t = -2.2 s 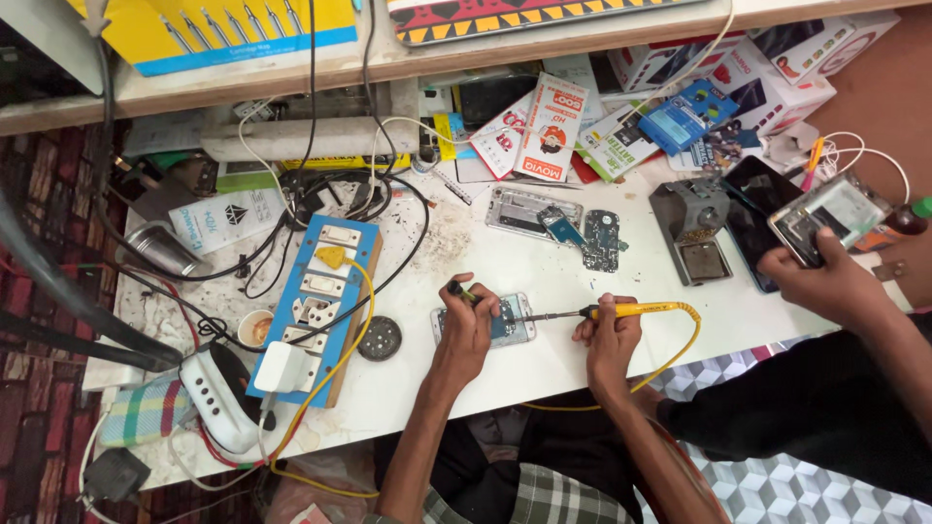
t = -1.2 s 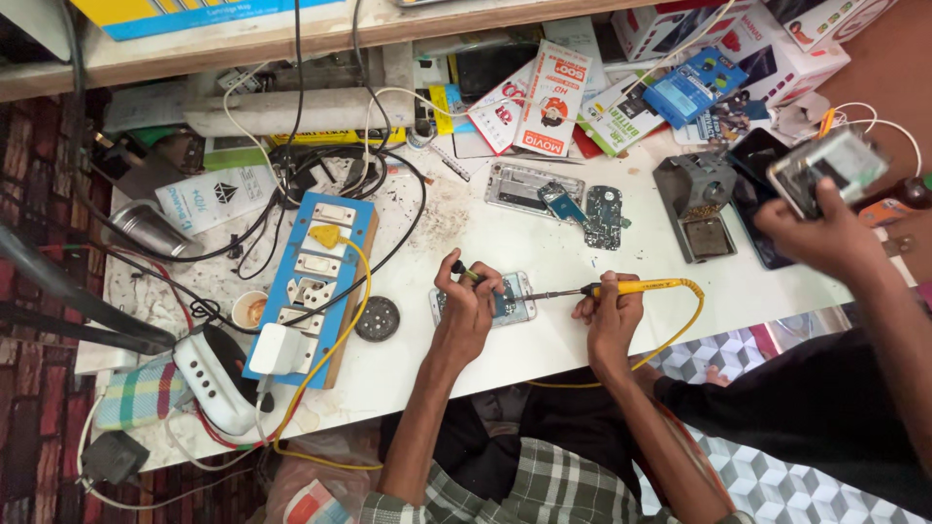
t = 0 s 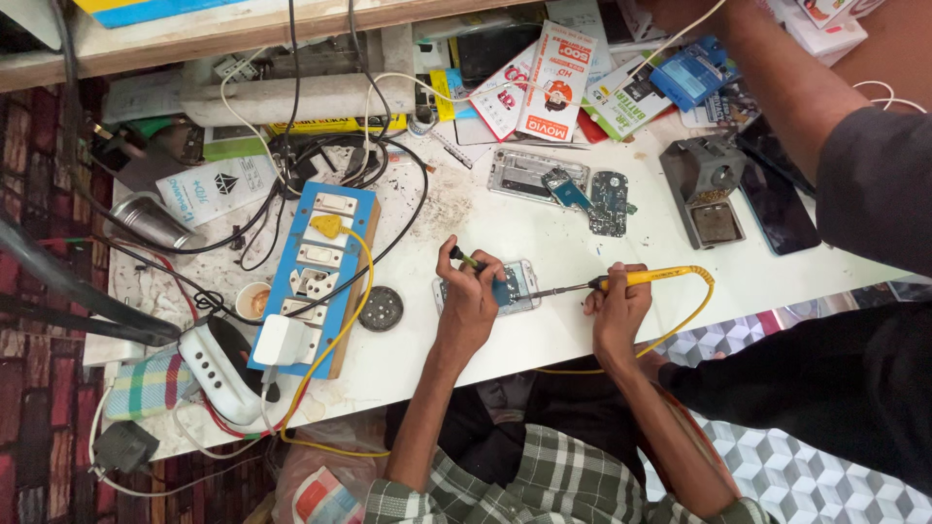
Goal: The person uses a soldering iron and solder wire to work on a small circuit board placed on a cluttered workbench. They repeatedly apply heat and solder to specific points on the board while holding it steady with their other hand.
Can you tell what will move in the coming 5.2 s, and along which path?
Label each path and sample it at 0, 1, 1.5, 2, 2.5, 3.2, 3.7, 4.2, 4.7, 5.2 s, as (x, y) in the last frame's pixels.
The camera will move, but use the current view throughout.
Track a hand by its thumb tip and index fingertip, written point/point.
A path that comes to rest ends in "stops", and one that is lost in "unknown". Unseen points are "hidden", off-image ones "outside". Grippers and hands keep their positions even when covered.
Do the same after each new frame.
right hand: (618, 264)/(613, 279) (625, 261)/(615, 273) (617, 256)/(611, 263) (633, 252)/(625, 259) (624, 255)/(613, 264) (623, 257)/(619, 271) stops

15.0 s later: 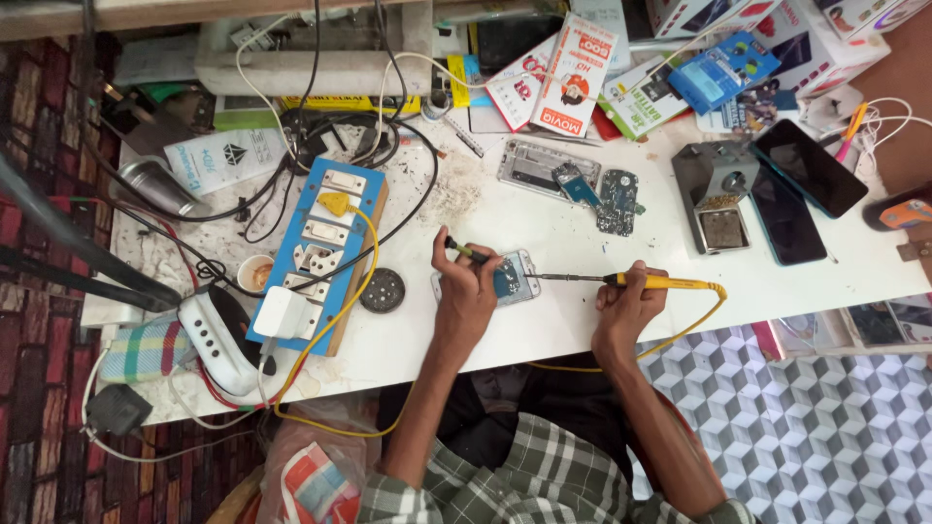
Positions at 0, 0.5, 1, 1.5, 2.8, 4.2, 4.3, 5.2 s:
yellow soldering iron: (622, 279) (656, 266) (665, 259) (645, 253) (631, 251) stops
green and black screwdriver: (472, 253) (481, 257) (512, 219) (449, 238) hidden (457, 249) (463, 246) (467, 233)
opened white phone with exposed circuit board: (498, 281) (521, 272) (529, 278) (507, 276) (488, 264) (498, 271) (504, 269) (508, 275)
left hand: (492, 259)/(447, 227) (505, 255)/(453, 242) (528, 228)/(497, 194) (469, 233)/(417, 226) (527, 284)/(461, 280) (467, 245)/(478, 241) (476, 243)/(487, 239) (460, 219)/(480, 216)
right hand: (641, 262)/(637, 277) (679, 252)/(670, 265) (689, 246)/(674, 260) (668, 242)/(653, 252) (647, 240)/(636, 249) (648, 240)/(635, 246) (649, 241)/(637, 246) (656, 246)/(637, 252)

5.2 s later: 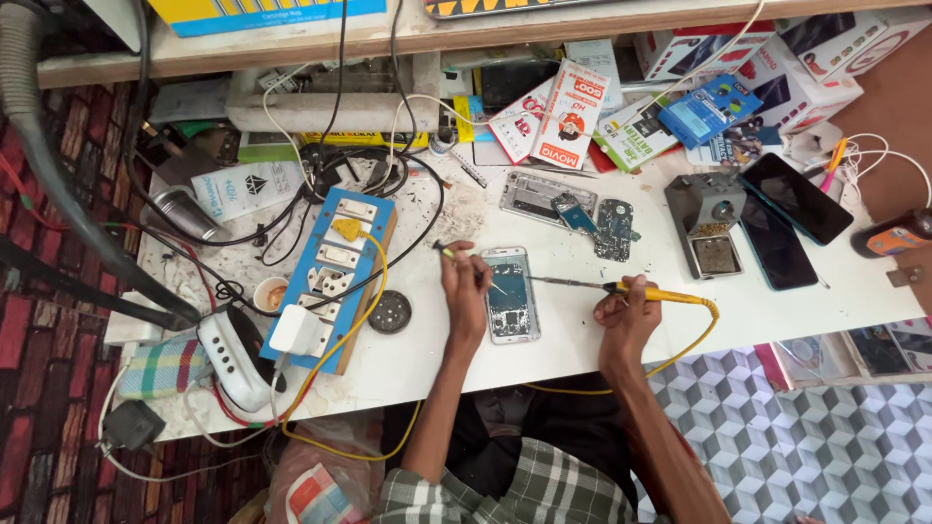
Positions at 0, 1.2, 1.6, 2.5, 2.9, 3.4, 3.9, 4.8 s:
yellow soldering iron: (622, 288) (601, 281) (592, 281) (578, 296) (586, 289) (620, 312) (607, 314) (608, 314)
green and black screwdriver: (465, 262) (458, 286) (456, 289) (455, 289) (457, 289) (453, 285) (461, 279) (462, 286)
left hand: (458, 249)/(477, 247) (468, 279)/(475, 274) (467, 285)/(471, 282) (471, 285)/(473, 282) (470, 283)/(474, 279) (465, 280)/(472, 273) (471, 274)/(481, 267) (475, 283)/(481, 277)
right hand: (644, 277)/(626, 283) (617, 272)/(606, 279) (605, 274)/(597, 281) (565, 286)/(571, 287) (592, 278)/(587, 286) (635, 299)/(625, 307) (621, 299)/(617, 308) (623, 300)/(617, 311)

